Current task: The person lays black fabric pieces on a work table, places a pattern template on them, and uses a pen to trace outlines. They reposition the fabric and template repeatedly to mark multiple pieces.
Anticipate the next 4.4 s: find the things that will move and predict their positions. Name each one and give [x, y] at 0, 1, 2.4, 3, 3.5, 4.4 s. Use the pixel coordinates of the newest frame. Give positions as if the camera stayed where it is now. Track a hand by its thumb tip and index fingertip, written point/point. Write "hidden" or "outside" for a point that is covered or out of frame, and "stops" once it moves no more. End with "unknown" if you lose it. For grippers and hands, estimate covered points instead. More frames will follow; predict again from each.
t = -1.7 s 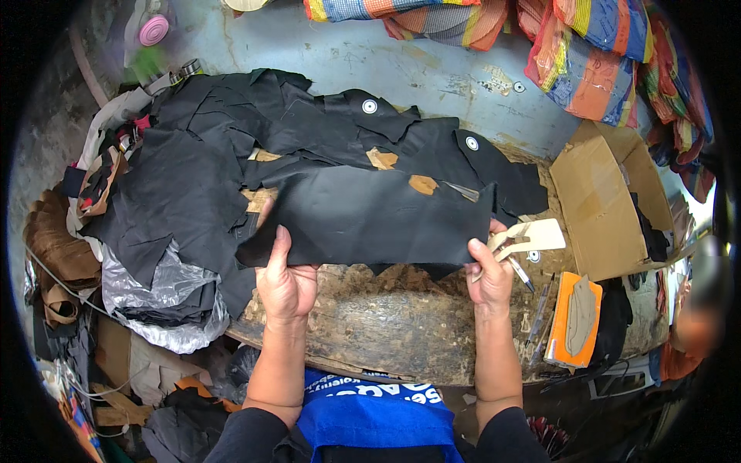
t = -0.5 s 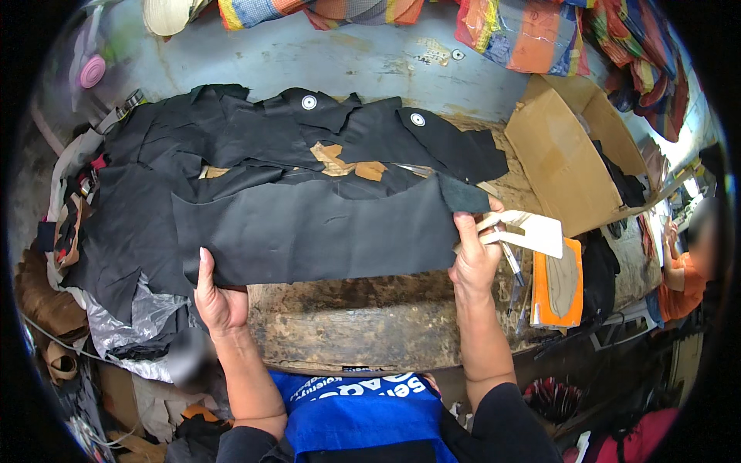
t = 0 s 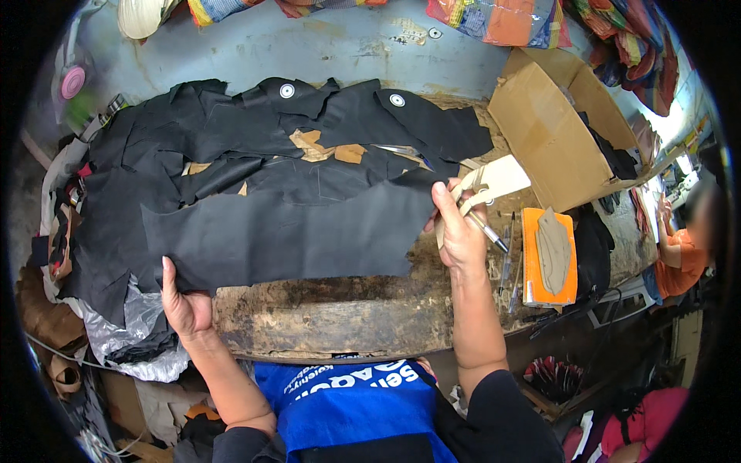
long black fabric piece: [287, 237] [285, 301] [258, 299] stops
tan slotted pattern template: [478, 189] [387, 266] [343, 306] [336, 304] [323, 308] [331, 305]
marking pen: [486, 229] [458, 286] [419, 292] [442, 275] [430, 282] [340, 287]
left hand: [165, 260]/[175, 241] [407, 334]/[410, 295] [340, 323]/[350, 305] [405, 365]/[384, 311] [408, 366]/[383, 312] [407, 368]/[393, 323]
right hand: [437, 184]/[437, 184] [424, 268]/[432, 254] [385, 286]/[401, 267] [418, 255]/[417, 250] [387, 284]/[384, 274] [317, 302]/[320, 300]

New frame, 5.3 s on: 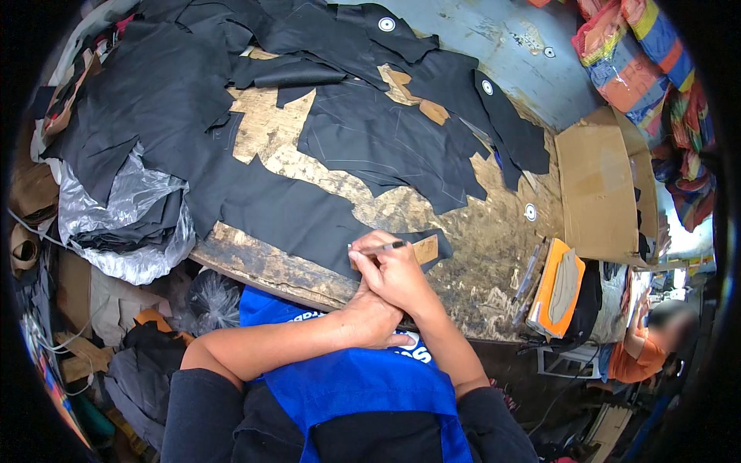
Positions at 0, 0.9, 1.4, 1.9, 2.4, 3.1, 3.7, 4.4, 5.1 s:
long black fabric piece: [326, 229] [326, 229] [326, 229] [326, 229] [326, 229] [326, 229] [326, 229] [353, 236] [387, 233]
tan slotted pattern template: [415, 251] [415, 251] [415, 251] [415, 251] [415, 251] [415, 251] [414, 252] [321, 237] [352, 276]
marking pen: [380, 248] [462, 226] [462, 241] [406, 273] [395, 272] [472, 246] [479, 246] [483, 260] [519, 270]
left hand: [405, 345]/[406, 294] [403, 287]/[410, 258] [391, 265]/[412, 258] [369, 255]/[409, 253] [373, 255]/[410, 252] [369, 261]/[410, 255] [362, 267]/[397, 257] [294, 255]/[307, 235] [330, 283]/[340, 281]
right hand: [354, 255]/[356, 252] [437, 224]/[438, 228] [442, 229]/[442, 233] [376, 273]/[378, 268] [367, 269]/[369, 268] [442, 248]/[443, 250] [451, 234]/[448, 235] [459, 237]/[460, 234] [488, 249]/[501, 239]

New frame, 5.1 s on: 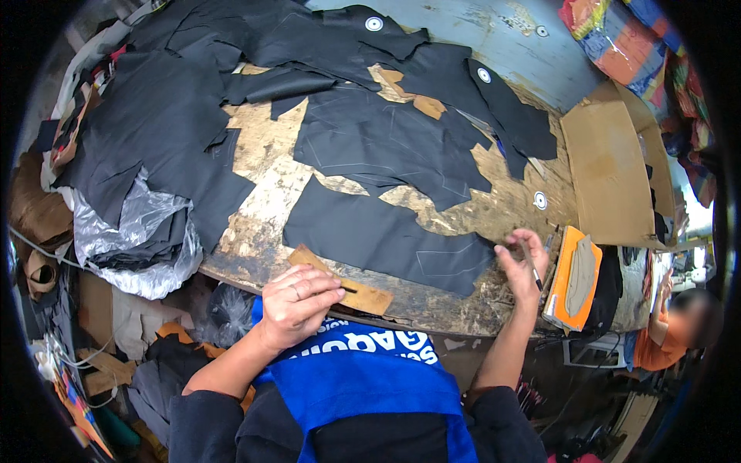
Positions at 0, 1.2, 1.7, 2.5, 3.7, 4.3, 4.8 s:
tan slotted pattern template: [342, 287] [336, 230] [347, 234] stops
marking pen: [531, 266] [371, 204] [336, 188] [426, 226] [342, 231] [363, 237] [392, 244]
left hand: [332, 292]/[341, 290] [384, 299]/[374, 252] [387, 301]/[381, 252] [377, 300]/[375, 249] [401, 193]/[377, 225] [402, 197]/[379, 215] [398, 202]/[375, 224]
right hand: [498, 247]/[511, 235] [339, 214]/[340, 215] [315, 201]/[322, 209] [398, 227]/[399, 228] [317, 233]/[320, 229] [346, 246]/[350, 246] [373, 252]/[374, 249]

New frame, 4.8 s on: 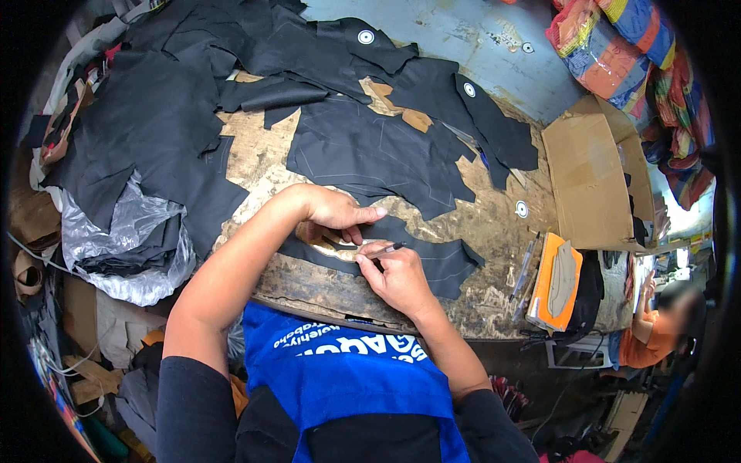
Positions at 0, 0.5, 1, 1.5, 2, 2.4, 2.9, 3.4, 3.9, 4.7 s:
long black fabric piece: [387, 235] [387, 235] [387, 235] [387, 235] [387, 235] [387, 235] [387, 235] [387, 235] [387, 235] [391, 251]
tan slotted pattern template: [344, 248] [344, 248] [344, 248] [344, 248] [326, 264] [324, 267] [321, 271] [321, 271] [313, 267] [568, 280]
marking pen: [382, 251] [408, 248] [344, 206] [385, 230] [419, 249] [414, 253] [408, 257] [404, 256] [365, 296] [563, 329]
left hand: [388, 212]/[363, 232] [363, 290]/[359, 258] [360, 304]/[356, 261] [360, 304]/[358, 258] [346, 324]/[347, 277] unknown
right hand: [363, 259]/[364, 257] [387, 253]/[388, 255] [320, 212]/[321, 209] [364, 232]/[367, 233] [391, 242]/[391, 244] [387, 247]/[385, 251] [382, 249]/[382, 250] [381, 248]/[381, 250] [351, 281]/[352, 269] [561, 298]/[573, 299]

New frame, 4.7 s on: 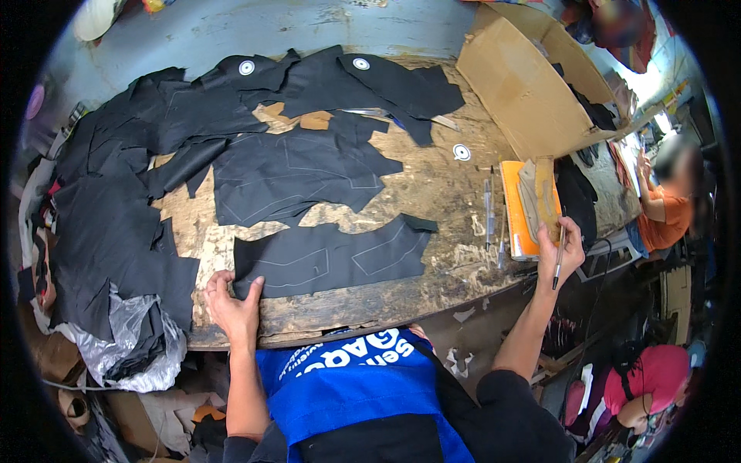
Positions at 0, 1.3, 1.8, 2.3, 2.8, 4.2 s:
long black fabric piece: [336, 257] [302, 241] [282, 245] [256, 257] [260, 278] [216, 298]
tan slotted pattern template: [542, 203] [528, 224] stops
marking pen: [559, 255] [490, 208] [498, 184] [504, 176] [479, 219] [289, 274]
left hand: [258, 282]/[234, 277] [186, 285]/[183, 268] [161, 300]/[157, 278] [143, 335]/[127, 310] [144, 372]/[186, 276] [223, 320]/[199, 274]
right hand: [542, 224]/[557, 219] [451, 171]/[453, 159] [459, 152]/[457, 132] [462, 141]/[461, 120] [431, 186]/[434, 160] [228, 270]/[222, 222]

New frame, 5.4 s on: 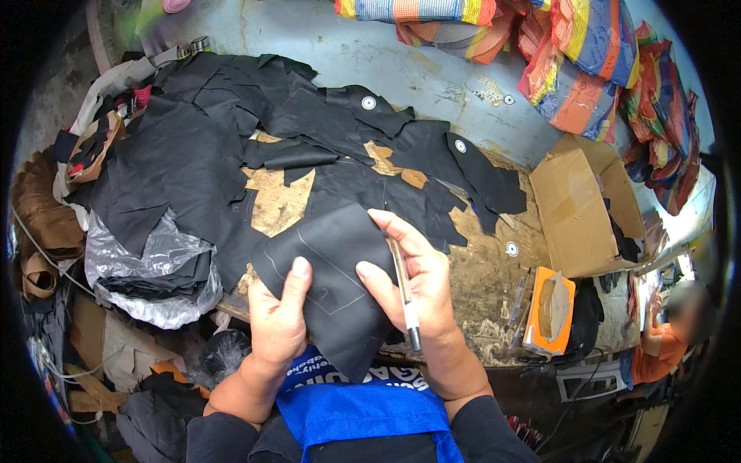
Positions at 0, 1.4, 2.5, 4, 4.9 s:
long black fabric piece: [330, 281] [332, 281] [364, 294] stops
tan slotted pattern template: [551, 307] [551, 307] [361, 295] [332, 293] [322, 294]
marking pen: [402, 281] [442, 302] [402, 316] [391, 307] [364, 294]
left hand: [304, 263]/[315, 245] [281, 290]/[277, 253] [344, 352]/[350, 333] [347, 355]/[348, 330] [346, 359]/[349, 328]
right hand: [353, 275]/[369, 214] [385, 295]/[386, 247] [382, 311]/[387, 291] [369, 304]/[377, 291] [336, 295]/[337, 293]

